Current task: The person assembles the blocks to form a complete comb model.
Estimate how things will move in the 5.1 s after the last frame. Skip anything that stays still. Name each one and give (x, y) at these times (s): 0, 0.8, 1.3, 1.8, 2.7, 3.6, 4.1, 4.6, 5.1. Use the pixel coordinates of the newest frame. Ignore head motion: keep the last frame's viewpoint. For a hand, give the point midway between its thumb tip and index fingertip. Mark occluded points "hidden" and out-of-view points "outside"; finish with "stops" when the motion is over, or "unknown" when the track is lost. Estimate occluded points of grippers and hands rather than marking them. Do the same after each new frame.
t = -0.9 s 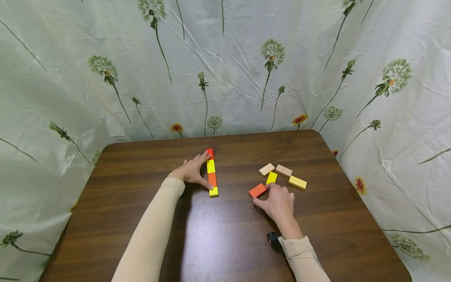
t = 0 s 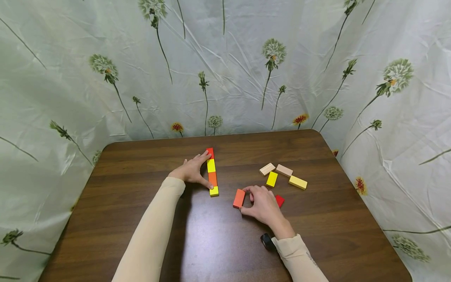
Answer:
orange block: (239, 198) (223, 207) (218, 206) (216, 205) (215, 204) stops
right hand: (241, 202) (224, 210) (219, 208) (217, 206) stops

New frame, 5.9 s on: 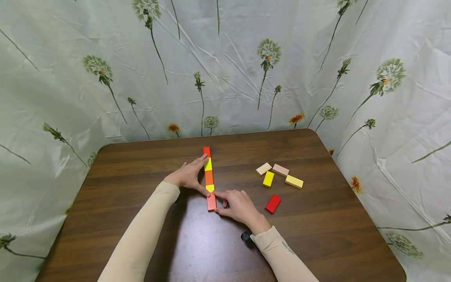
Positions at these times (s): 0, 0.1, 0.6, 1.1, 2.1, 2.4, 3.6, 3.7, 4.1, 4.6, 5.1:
red block: (273, 204) (273, 204) (273, 204) (273, 204) (273, 204) (273, 203) (240, 212) (236, 214) (224, 218) (216, 218) (214, 218)
right hand: (212, 203) (212, 203) (220, 203) (246, 200) (274, 207) (275, 208) (242, 216) (238, 217) (226, 220) (218, 220) (216, 220)

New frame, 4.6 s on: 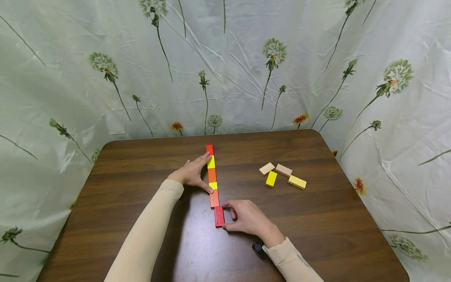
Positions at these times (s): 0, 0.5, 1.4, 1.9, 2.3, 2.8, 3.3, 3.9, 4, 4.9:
right hand: (221, 219) (218, 218) (217, 219) (216, 219) (216, 220) (215, 222) (223, 213) (271, 182) (275, 182) (275, 184)

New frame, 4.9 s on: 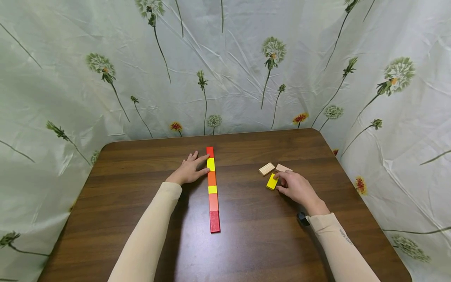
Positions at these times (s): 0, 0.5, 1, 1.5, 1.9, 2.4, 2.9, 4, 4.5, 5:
bright yellow block: (272, 182) (272, 183) (270, 186) (261, 179) (246, 164) (238, 156) (231, 154) (222, 149) stops
right hand: (275, 184) (274, 184) (275, 187) (267, 183) (250, 167) (241, 158) (235, 156) (226, 154) stops

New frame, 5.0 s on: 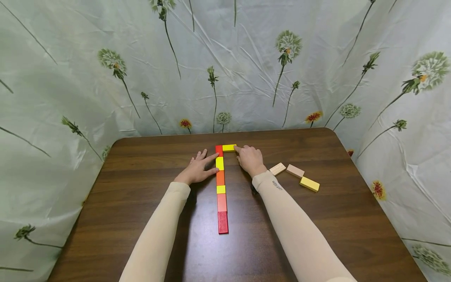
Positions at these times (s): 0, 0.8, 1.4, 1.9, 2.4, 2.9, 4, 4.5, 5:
cream wooden block: (278, 168) (278, 168) (278, 168) (278, 168) (277, 169) (273, 168) (242, 160) (234, 158) (233, 158)
right hand: (233, 152) (246, 152) (278, 159) (282, 165) (281, 168) (277, 168) (246, 162) (236, 160) (236, 158)

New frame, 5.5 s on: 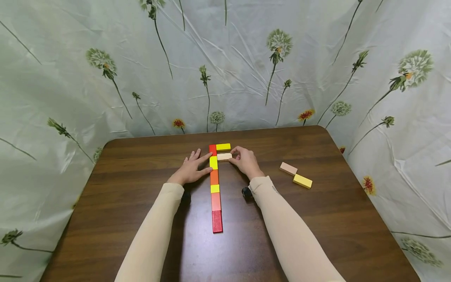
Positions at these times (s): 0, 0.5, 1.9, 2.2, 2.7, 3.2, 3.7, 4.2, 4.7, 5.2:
pinkish wooden block: (288, 168) (288, 168) (288, 168) (288, 168) (288, 168) (288, 168) (288, 169) (288, 168) (287, 167) (280, 163)
right hand: (228, 157) (228, 157) (241, 153) (257, 151) (283, 158) (291, 167) (292, 172) (291, 171) (292, 170) (284, 166)

